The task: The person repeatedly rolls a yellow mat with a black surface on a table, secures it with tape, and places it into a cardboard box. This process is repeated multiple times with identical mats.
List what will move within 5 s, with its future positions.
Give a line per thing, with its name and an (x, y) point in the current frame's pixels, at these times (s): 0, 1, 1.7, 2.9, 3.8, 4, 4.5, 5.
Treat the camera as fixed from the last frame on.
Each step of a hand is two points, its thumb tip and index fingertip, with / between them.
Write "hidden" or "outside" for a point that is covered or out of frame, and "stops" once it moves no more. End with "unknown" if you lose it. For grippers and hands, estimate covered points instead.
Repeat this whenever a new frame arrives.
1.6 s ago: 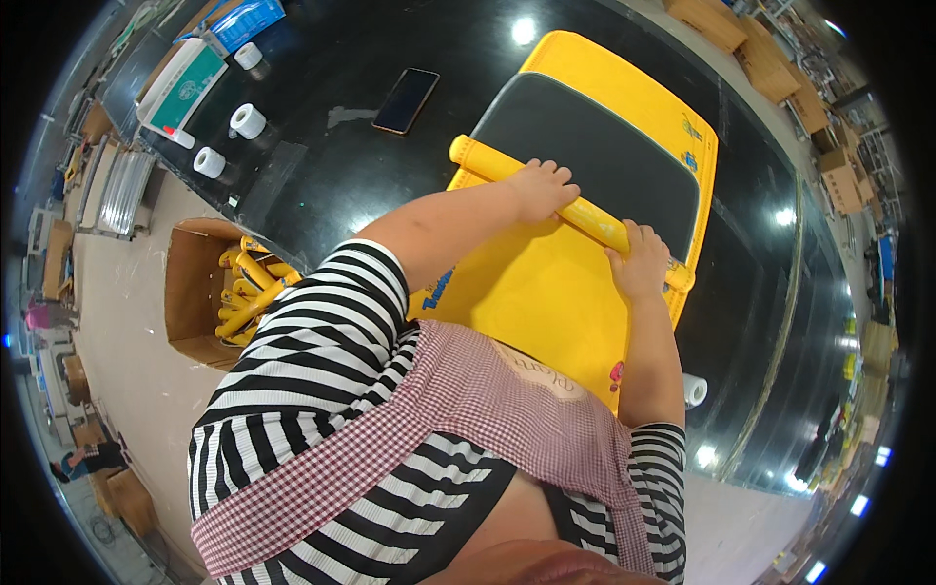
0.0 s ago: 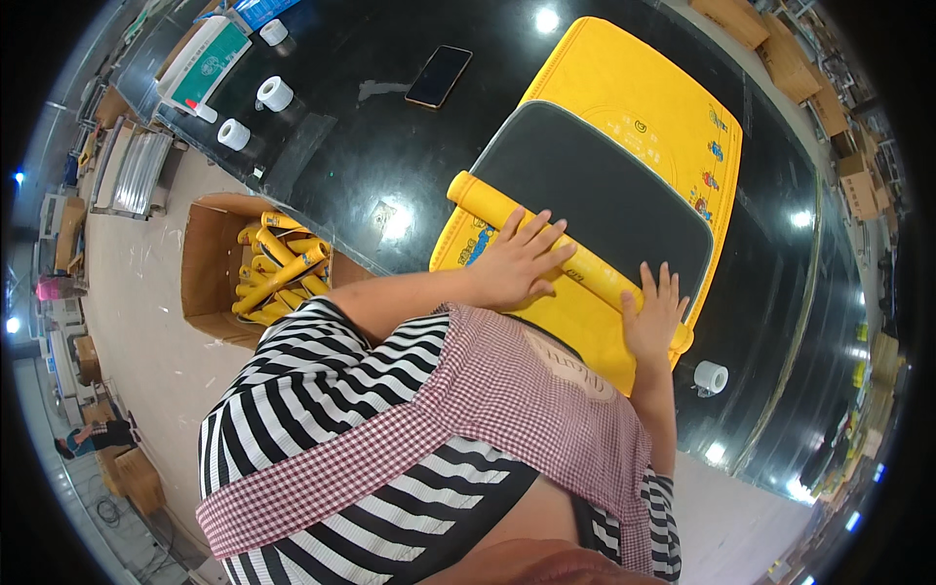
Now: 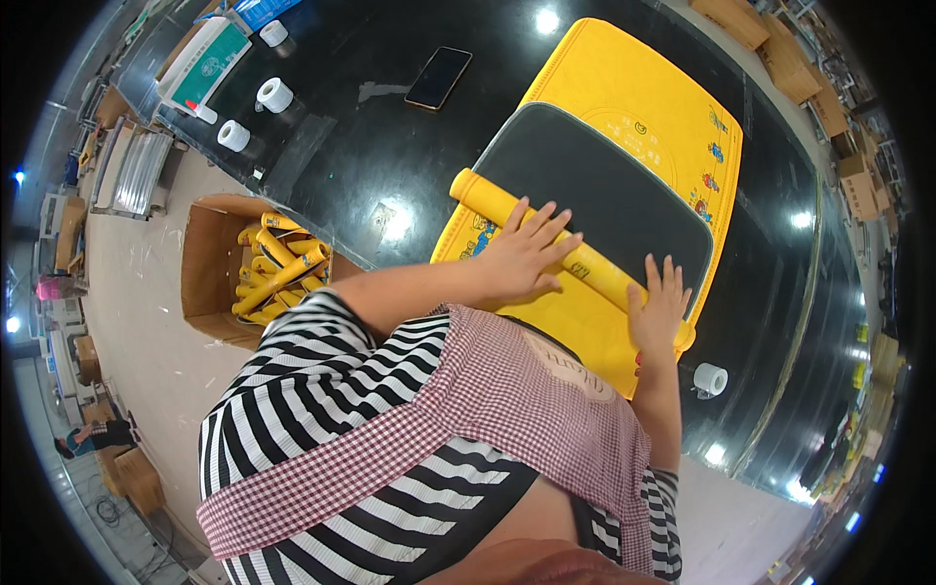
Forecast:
yellow mat with black backing: (582, 234) (570, 278) (576, 288) (563, 295) (595, 237) (598, 215) (613, 192) (598, 233)
roll of clear tape: (709, 380) (709, 380) (702, 382) (565, 346) (596, 284) (625, 211) (641, 208) (606, 277)
left hand: (561, 279)/(577, 238) (546, 285)/(570, 255) (548, 306)/(578, 266) (585, 272)/(588, 258) (570, 240)/(604, 208) (577, 219)/(609, 189) (590, 196)/(616, 174) (587, 205)/(605, 188)
right hand: (634, 285)/(653, 259) (591, 314)/(622, 288) (714, 382)/(713, 374) (565, 325)/(613, 277) (589, 271)/(604, 247) (611, 215)/(617, 192) (624, 214)/(629, 190) (601, 263)/(612, 239)

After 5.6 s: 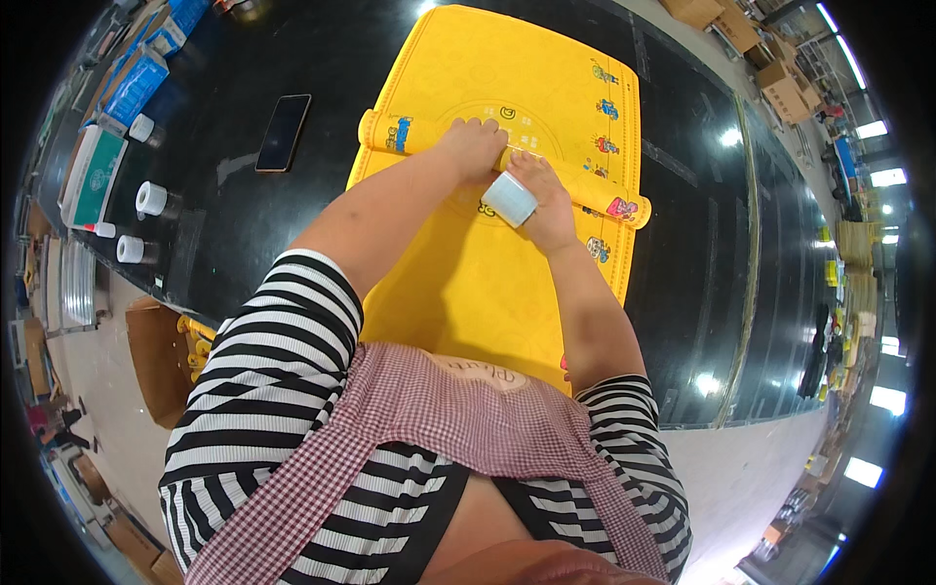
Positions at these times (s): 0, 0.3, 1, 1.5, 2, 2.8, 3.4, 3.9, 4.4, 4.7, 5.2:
yellow mat with black backing: (505, 158) (470, 131) (188, 375) (203, 360) (203, 360) hidden hidden hidden hidden hidden hidden
yellow mat with black backing: (490, 219) (490, 219) (490, 219) (484, 206) (491, 202) (684, 115) (532, 144) (516, 159) (509, 171) (505, 198) (501, 187)
roll of clear tape: (510, 199) (570, 327) (655, 353) (650, 364) stops
left hand: (496, 180)/(494, 143) (468, 161)/(444, 144) (185, 314)/(165, 308) (355, 306)/(328, 274) (357, 310)/(361, 292) unknown
right hand: (510, 187)/(512, 166) (567, 322)/(567, 300) (668, 337)/(681, 330) (567, 358)/(588, 338) (583, 343)/(605, 335) unknown

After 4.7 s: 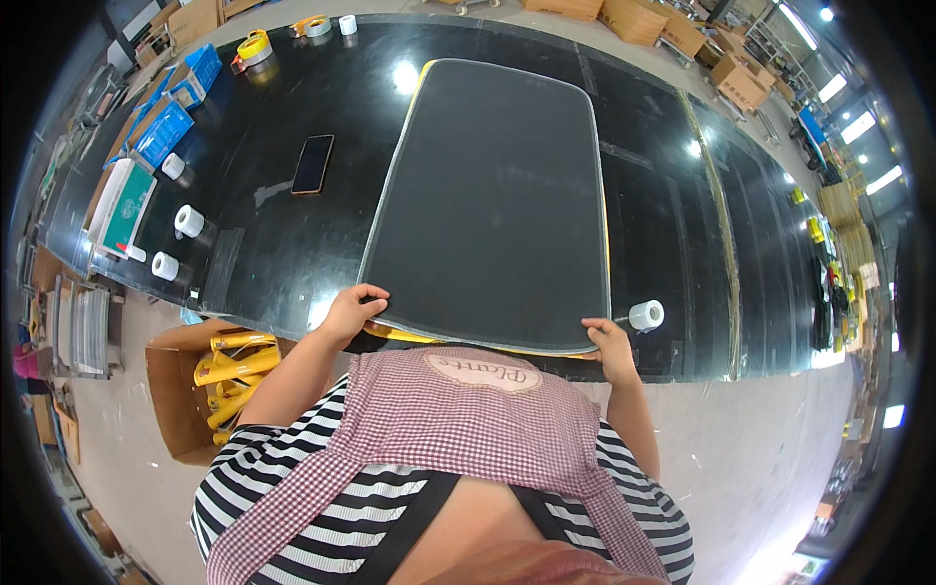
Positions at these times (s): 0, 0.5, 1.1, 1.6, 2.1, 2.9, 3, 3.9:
yellow mat with black backing: (494, 197) (491, 185) (488, 217) stops
left hand: (386, 301)/(390, 298) (436, 263)/(438, 233) (450, 312)/(458, 291) (445, 311)/(452, 305) (451, 294)/(448, 293) (423, 293)/(431, 290) (424, 289)/(422, 287) (412, 273)/(414, 266)
right hand: (590, 330)/(584, 322) (550, 287)/(556, 259) (531, 319)/(525, 300) (529, 324)/(522, 316) (529, 310)/(536, 306) (561, 309)/(547, 306) (562, 305)/(555, 306) (571, 304)/(562, 289)

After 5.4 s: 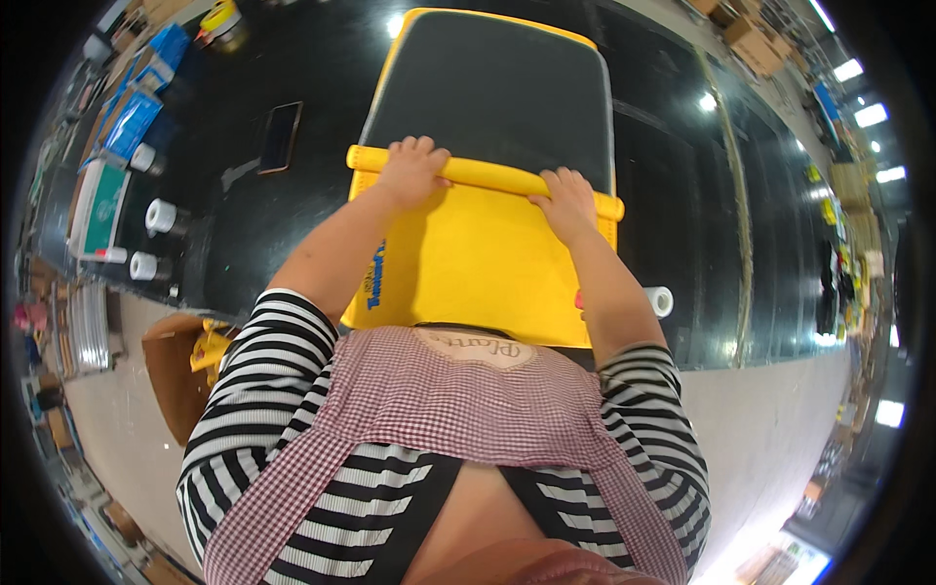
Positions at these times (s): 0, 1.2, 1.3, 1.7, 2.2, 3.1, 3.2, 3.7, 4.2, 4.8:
yellow mat with black backing: (490, 139) (491, 139) (496, 144) (470, 258) (468, 269) (462, 246) (467, 243) (483, 212) (472, 273) (473, 273)
left hand: (443, 186)/(446, 161) (493, 179)/(497, 137) (488, 176)/(491, 141) (454, 294)/(456, 262) (344, 268)/(332, 246) (446, 302)/(453, 259) (460, 263)/(460, 218) (459, 234)/(468, 191) (453, 296)/(473, 256) (468, 295)/(497, 267)
right hand: (533, 200)/(543, 178) (530, 174)/(544, 151) (524, 176)/(539, 150) (511, 310)/(519, 274) (592, 319)/(611, 303) (598, 268)/(610, 245) (594, 243)/(607, 220) (520, 244)/(537, 206) (511, 302)/(523, 262) (661, 301)/(655, 294)

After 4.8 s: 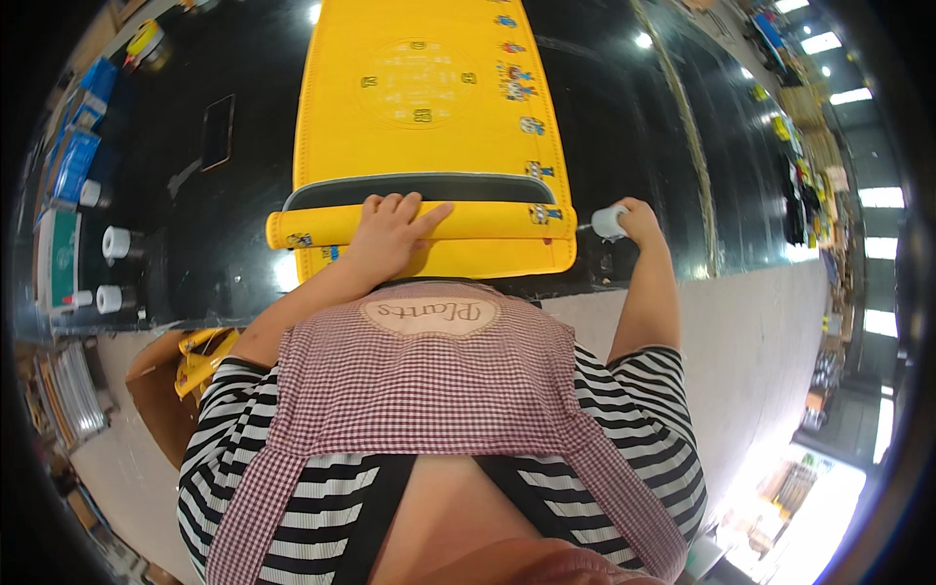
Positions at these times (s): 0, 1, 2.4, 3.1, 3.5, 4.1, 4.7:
yellow mat with black backing: (424, 216) (416, 214) (415, 124) (412, 147) (417, 88) (376, 93) (169, 392)
roll of clear tape: (610, 221) (437, 241) (429, 86) (436, 201) (434, 63) (556, 174) (619, 201)
left hand: (424, 240)/(446, 205) (447, 186)/(442, 183) (402, 144)/(405, 103) (392, 134)/(387, 108) (414, 117)/(415, 77) (387, 114)/(362, 109) (175, 375)/(158, 403)
right hand: (621, 216)/(612, 211) (430, 224)/(444, 158) (426, 96)/(425, 86) (432, 193)/(423, 161) (425, 69)/(425, 53) (549, 167)/(545, 160) (637, 176)/(648, 174)

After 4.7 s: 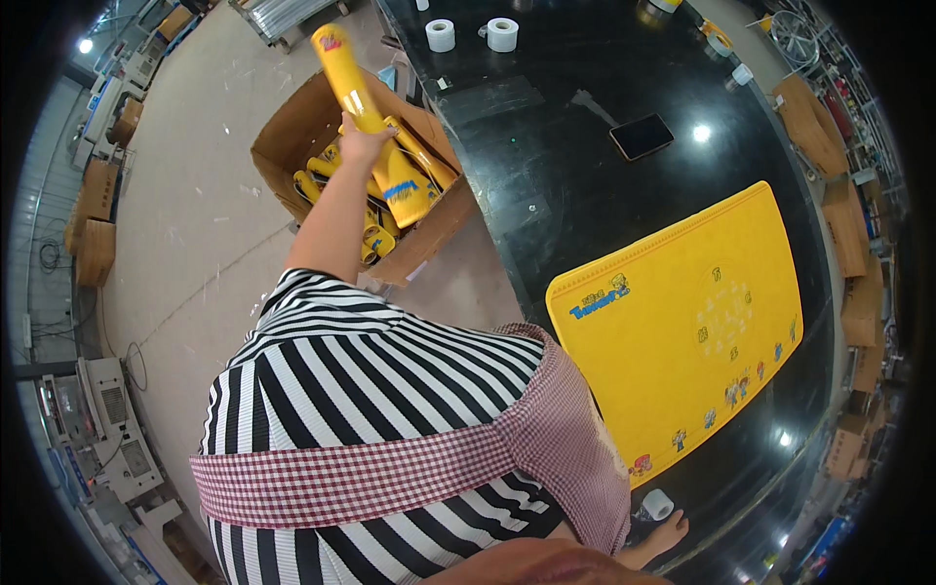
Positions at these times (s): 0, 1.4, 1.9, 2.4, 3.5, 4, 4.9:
yellow mat with black backing: (687, 329) (687, 337) (826, 291) (869, 310) (689, 299) (698, 308) (698, 319)
left hand: (392, 131)/(351, 111) (647, 282)/(647, 285) (839, 133)/(844, 154) unknown
right hand: (683, 511)/(684, 518) (701, 472)/(700, 457) (841, 465)/(838, 455) unknown

